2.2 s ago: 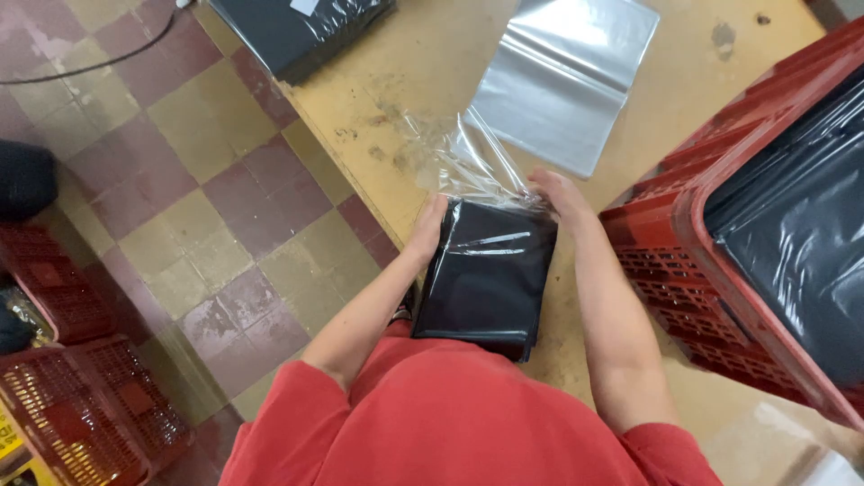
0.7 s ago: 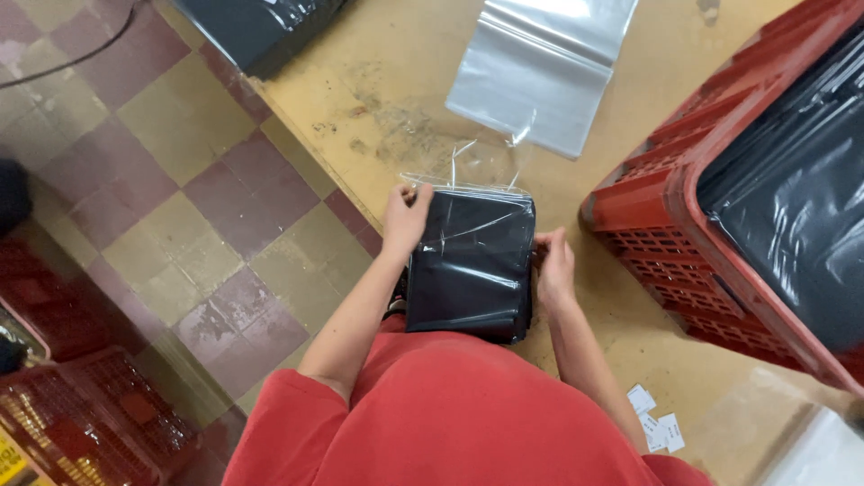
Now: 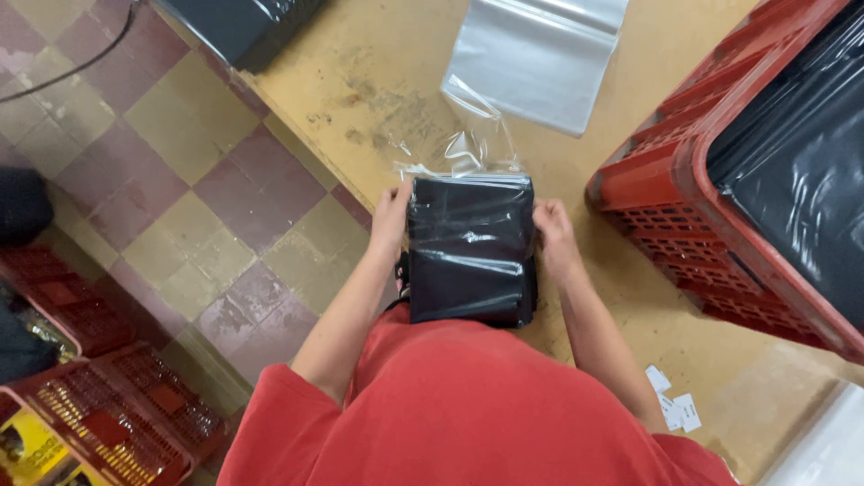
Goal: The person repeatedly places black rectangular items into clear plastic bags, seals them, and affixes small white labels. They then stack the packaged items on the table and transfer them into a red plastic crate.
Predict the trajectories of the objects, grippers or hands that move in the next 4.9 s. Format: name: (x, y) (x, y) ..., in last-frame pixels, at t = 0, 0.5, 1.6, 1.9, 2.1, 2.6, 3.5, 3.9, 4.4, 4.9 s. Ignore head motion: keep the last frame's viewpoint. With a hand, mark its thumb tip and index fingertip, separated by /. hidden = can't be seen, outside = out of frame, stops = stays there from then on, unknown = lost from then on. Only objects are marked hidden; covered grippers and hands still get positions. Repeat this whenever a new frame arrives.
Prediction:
clear plastic bag: (466, 193) (463, 191) (474, 199) (468, 198) (469, 200) (467, 201) (471, 208) (473, 221) stops
left hand: (410, 183)/(406, 188) (420, 204)/(417, 202) (411, 190)/(415, 200) (407, 196)/(415, 199) (411, 184)/(416, 185) (406, 196)/(412, 205) (428, 183)/(422, 187) (422, 190)/(419, 186) (398, 189)/(411, 186) (406, 195)/(408, 201)
right hand: (533, 208)/(536, 212) (514, 208)/(513, 202) (518, 221)/(522, 198) (527, 190)/(520, 183) (518, 194)/(516, 177) (524, 207)/(521, 193) (508, 226)/(523, 197) (521, 205)/(526, 193) (501, 218)/(517, 186) (522, 222)/(514, 192)

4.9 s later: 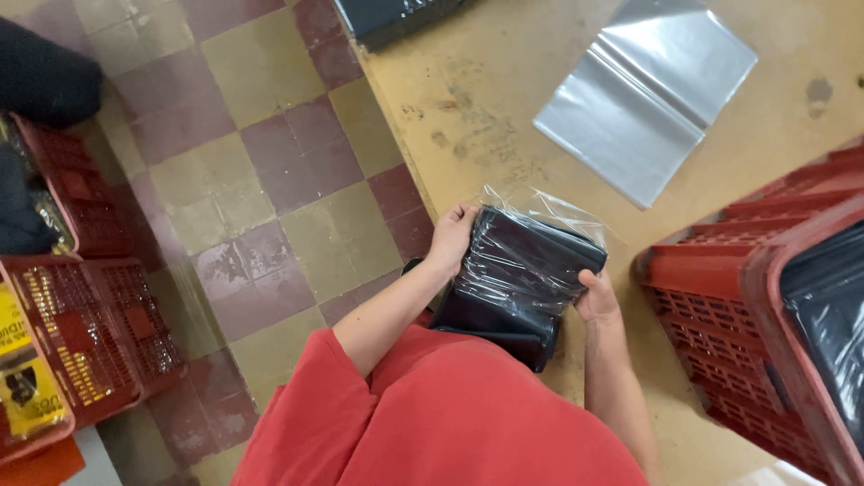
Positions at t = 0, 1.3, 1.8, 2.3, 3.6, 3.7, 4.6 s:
left hand: (480, 209)/(480, 215) (490, 226)/(480, 201) (494, 215)/(489, 202) (481, 199)/(481, 202) (478, 246)/(470, 219) (483, 242)/(472, 210) (491, 266)/(480, 241)
right hand: (577, 270)/(574, 241) (587, 255)/(601, 243) (561, 260)/(591, 224) (565, 257)/(581, 234) (552, 263)/(580, 239) (550, 268)/(579, 237) (550, 284)/(567, 273)

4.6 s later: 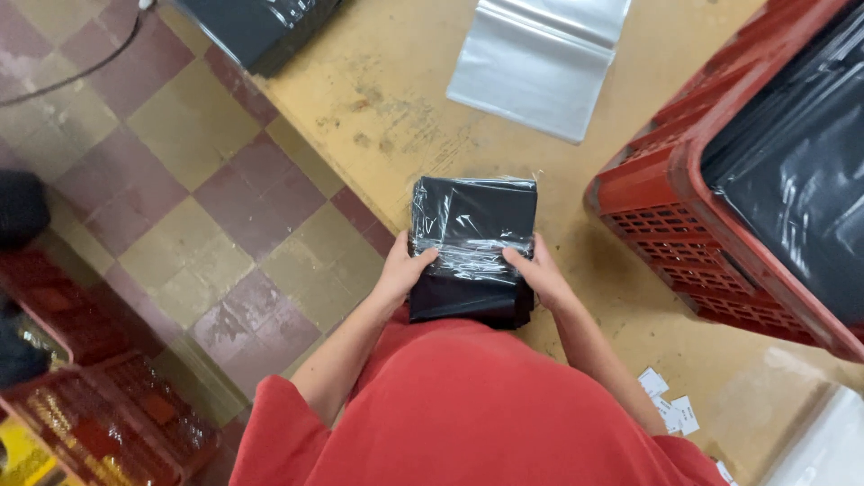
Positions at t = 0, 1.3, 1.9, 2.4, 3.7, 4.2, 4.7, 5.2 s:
stack of folded black bags: (471, 251) (466, 253) (477, 169) (437, 120) (431, 149) (444, 151) stops
clear plastic bag: (473, 231) (467, 250) (479, 170) (448, 127) (442, 158) (447, 153) (451, 164) (451, 164)
left hand: (439, 251)/(424, 231) (397, 283)/(403, 278) (394, 125)/(387, 122) (438, 223)/(445, 209) (474, 213)/(476, 207) (519, 254)/(536, 211) (585, 362)/(599, 351) (600, 368)/(606, 360)
right hand: (503, 248)/(518, 232) (522, 306)/(519, 305) (604, 110)/(611, 134) (583, 110)/(573, 112) (441, 232)/(470, 211) (613, 353)/(630, 351) (635, 376)/(657, 370) (639, 374)/(659, 366)

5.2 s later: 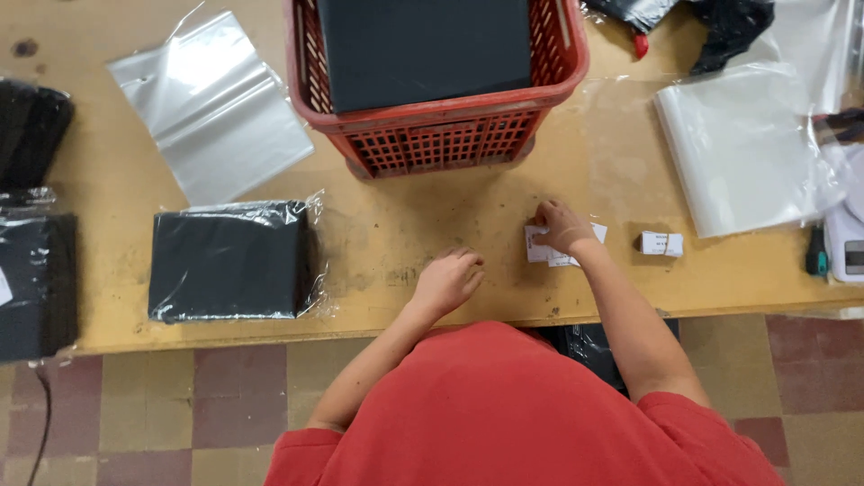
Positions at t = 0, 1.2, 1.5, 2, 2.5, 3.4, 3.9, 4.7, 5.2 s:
stack of folded black bags: (229, 262) (229, 262) (218, 263) (217, 263) (252, 255) (108, 263) (103, 259) stops
clear plastic bag: (238, 262) (238, 262) (225, 262) (226, 262) (263, 254) (104, 258) (102, 251) stops
small white label: (556, 236) (314, 267) (232, 278) (199, 246) (258, 246) (90, 278) stops
left hand: (479, 275)/(480, 265) (304, 286)/(301, 292) (309, 297)/(305, 298) (212, 259)/(184, 233) (324, 221)/(321, 195) (17, 183)/(26, 186) (166, 52)/(163, 43) outside outside
right hand: (533, 242)/(540, 222) (323, 262)/(323, 257) (240, 270)/(229, 255) (260, 242)/(257, 209) (274, 306)/(278, 319) (104, 177)/(112, 175) (327, 63)/(320, 59) outside outside

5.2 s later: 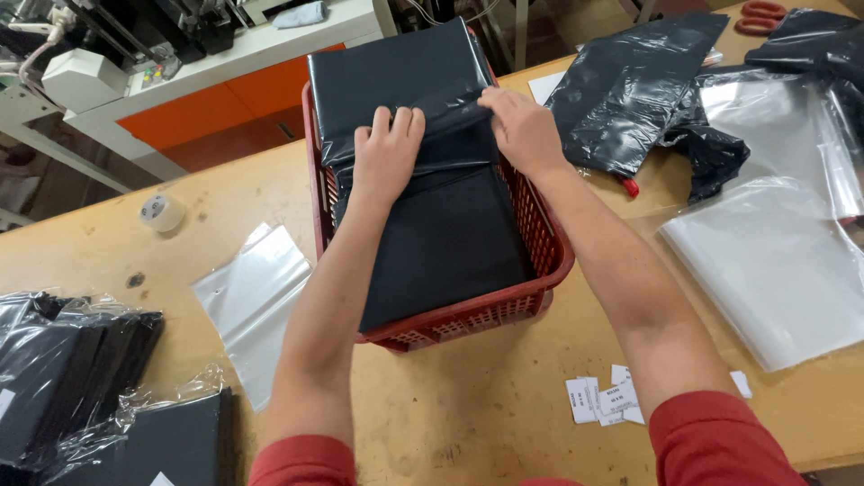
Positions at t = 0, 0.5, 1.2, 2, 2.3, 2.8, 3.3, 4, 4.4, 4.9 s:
bundle of folded black bags: (401, 92) (379, 358) (425, 471) (421, 460) (421, 460) hidden hidden hidden hidden hidden
bundle of folded black bags: hidden (402, 133) (402, 133) (398, 125) (390, 194) (421, 450) (428, 442) (423, 457) stops
left hand: (415, 122)/(412, 117) (368, 408)/(373, 411) outside/(377, 484) (323, 153)/(323, 159) (306, 240)/(308, 214) (356, 469)/(355, 448) (367, 450)/(365, 431) unknown
right hand: (495, 113)/(480, 100) (465, 329)/(469, 295) (506, 426)/(508, 408) (469, 127)/(489, 125) (473, 201)/(481, 195) (474, 457)/(484, 425) (480, 443)/(501, 435) (454, 333)/(482, 315) unknown

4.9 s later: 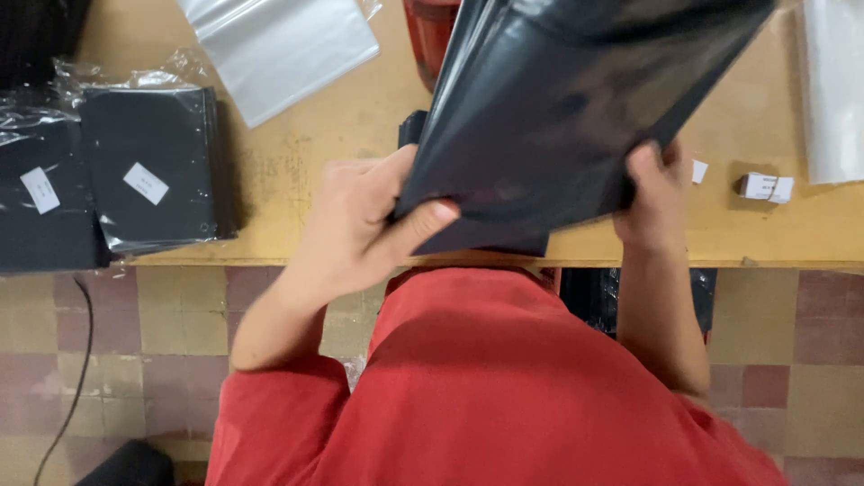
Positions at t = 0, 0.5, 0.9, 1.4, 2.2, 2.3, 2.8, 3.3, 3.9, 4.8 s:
bundle of folded black bags: (567, 108) (471, 173) (466, 192) (468, 205) (471, 210) (473, 209) (472, 199) (485, 190) (477, 172) (468, 173)
left hand: (453, 199)/(417, 195) (400, 195)/(386, 205) (389, 220)/(384, 231) (391, 226)/(391, 230) (405, 228)/(393, 232) (406, 228)/(392, 230) (405, 225)/(397, 231) (419, 195)/(412, 204) (441, 133)/(408, 126) (305, 75)/(291, 59)
right hand: (632, 149)/(641, 120) (526, 191)/(550, 200) (538, 226)/(550, 236) (537, 235)/(553, 241) (541, 230)/(555, 226) (539, 227)/(560, 222) (536, 226)/(551, 208) (542, 232)/(563, 220) (502, 243)/(516, 244) (481, 131)/(498, 94)

